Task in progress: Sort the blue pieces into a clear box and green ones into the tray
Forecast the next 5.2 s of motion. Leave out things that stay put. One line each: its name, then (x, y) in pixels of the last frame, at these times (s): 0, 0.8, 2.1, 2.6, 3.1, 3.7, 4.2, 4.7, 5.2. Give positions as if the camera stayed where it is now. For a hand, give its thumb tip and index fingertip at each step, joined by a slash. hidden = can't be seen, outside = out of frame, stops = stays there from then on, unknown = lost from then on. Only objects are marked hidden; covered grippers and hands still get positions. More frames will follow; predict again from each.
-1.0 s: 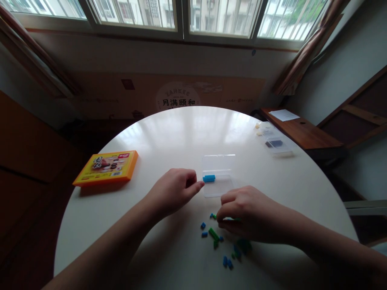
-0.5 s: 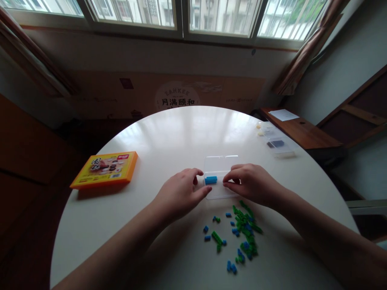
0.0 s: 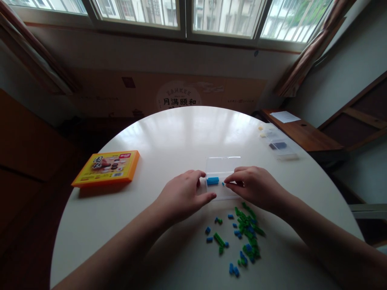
left hand: (216, 195)/(208, 179) (216, 195)/(208, 179) (216, 196)/(208, 179) (214, 195)/(205, 184) (208, 227)/(194, 224) (210, 225)/(193, 221) (204, 225)/(191, 222) (204, 225)/(191, 223) (203, 221)/(191, 219)
right hand: (230, 185)/(224, 186) (223, 183)/(221, 185) (223, 183)/(219, 185) (230, 183)/(226, 184) (242, 213)/(237, 216) (259, 210)/(254, 216) (263, 230)/(264, 237) (260, 228)/(263, 233) (255, 204)/(248, 205)

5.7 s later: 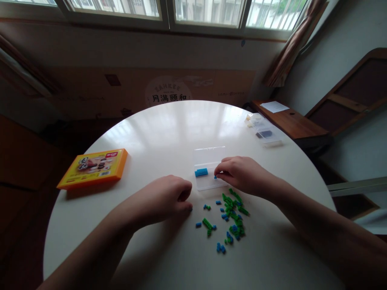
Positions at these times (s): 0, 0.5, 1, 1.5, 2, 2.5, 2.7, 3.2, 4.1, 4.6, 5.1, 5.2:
small blue piece: (215, 177) (214, 177) (211, 171) stops
left hand: (190, 207)/(180, 207) (190, 208)/(181, 207) (190, 209)/(181, 208) (189, 209)/(181, 209) (188, 210)/(181, 209) (188, 209)/(181, 209) (189, 209)/(181, 209) (189, 209)/(181, 210) (188, 210)/(179, 209) (182, 195)/(185, 194) (185, 198)/(185, 199) (184, 198)/(184, 199)
right hand: (219, 175)/(216, 178) (219, 178)/(213, 180) (217, 172)/(211, 173) (216, 172)/(210, 173) (216, 173)/(210, 174) (215, 173)/(210, 173) (215, 173)/(210, 174) (216, 174)/(210, 176) (218, 171)/(211, 171) (232, 202)/(232, 211) (243, 227)/(253, 239) (245, 228)/(254, 240)

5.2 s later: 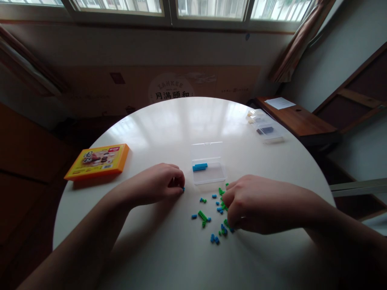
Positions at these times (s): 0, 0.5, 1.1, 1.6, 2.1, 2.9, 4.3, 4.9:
small blue piece: (183, 190) (184, 184) (203, 184) (205, 178) (208, 177) (210, 173) (205, 168) (205, 168)
left hand: (181, 191)/(180, 192) (179, 187)/(181, 188) (204, 187)/(204, 187) (208, 183)/(206, 181) (209, 179)/(207, 179) (195, 175)/(191, 171) (196, 178)/(191, 173) (198, 178)/(191, 173)
right hand: (238, 221)/(246, 233) (230, 207)/(227, 214) (211, 189)/(207, 189) (209, 184)/(205, 179) (210, 183)/(208, 179) (214, 171)/(210, 172) (211, 171)/(205, 171) (213, 170)/(207, 170)

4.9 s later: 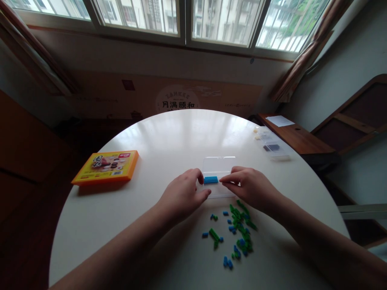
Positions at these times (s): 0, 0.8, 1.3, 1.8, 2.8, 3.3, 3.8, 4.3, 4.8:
small blue piece: (226, 213) (226, 213) (226, 213) (226, 214) (221, 187) (223, 184) (219, 181) stops
left hand: (211, 191)/(203, 185) (209, 216)/(212, 219) (208, 206)/(213, 205) (210, 198)/(214, 194) (209, 202)/(212, 204) (209, 203)/(212, 204) (208, 204)/(212, 204) (209, 204)/(212, 204) (211, 211)/(216, 216)
right hand: (225, 184)/(219, 184) (234, 211)/(232, 216) (231, 212)/(233, 221) (232, 214)/(235, 223) (228, 186)/(221, 188) (227, 185)/(225, 186) (224, 182)/(221, 183) (225, 182)/(223, 183) (257, 218)/(260, 231)

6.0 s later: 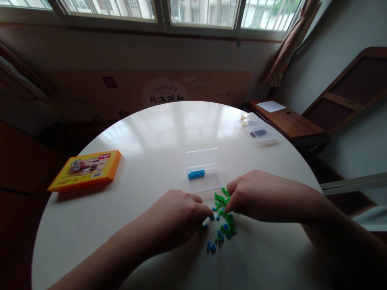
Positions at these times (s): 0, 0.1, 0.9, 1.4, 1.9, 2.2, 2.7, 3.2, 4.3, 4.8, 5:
small blue piece: hidden hidden hidden hidden hidden hidden (214, 177) (208, 177) (207, 179) (207, 175) (207, 174)
left hand: (203, 218)/(210, 227) (204, 220)/(208, 229) (204, 219)/(204, 228) (206, 227)/(203, 235) (207, 226)/(207, 234) (209, 228)/(207, 235) (181, 181)/(181, 183) (177, 185)/(179, 188) (192, 189)/(193, 182) (195, 192)/(194, 187) (196, 192)/(194, 187)
right hand: (236, 207)/(234, 220) (236, 207)/(233, 221) (237, 207)/(239, 218) (236, 208)/(238, 215) (236, 208)/(239, 216) (237, 211)/(238, 219) (218, 180)/(215, 182) (211, 178)/(206, 179) (208, 178)/(210, 178) (211, 175)/(210, 176) (211, 174)/(209, 176)

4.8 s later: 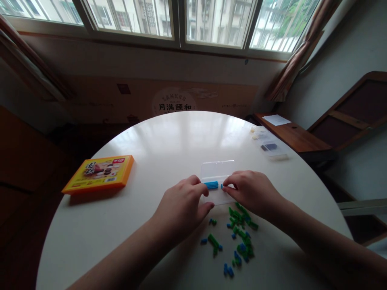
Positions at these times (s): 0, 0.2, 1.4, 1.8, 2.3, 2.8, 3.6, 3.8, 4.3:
small blue piece: hidden hidden hidden hidden (190, 196) (192, 196) (222, 198) (223, 198) (229, 194)
left hand: (211, 204)/(209, 198) (212, 204)/(209, 198) (210, 203)/(209, 198) (210, 203)/(210, 199) (186, 191)/(186, 190) (188, 194)/(191, 198) (222, 199)/(222, 200) (225, 201)/(223, 202) (217, 191)/(216, 192)
right hand: (225, 187)/(223, 187) (225, 186)/(223, 188) (223, 184)/(221, 186) (222, 184)/(221, 186) (234, 181)/(232, 182) (235, 179)/(235, 184) (231, 202)/(222, 199) (232, 204)/(223, 201) (237, 197)/(231, 198)

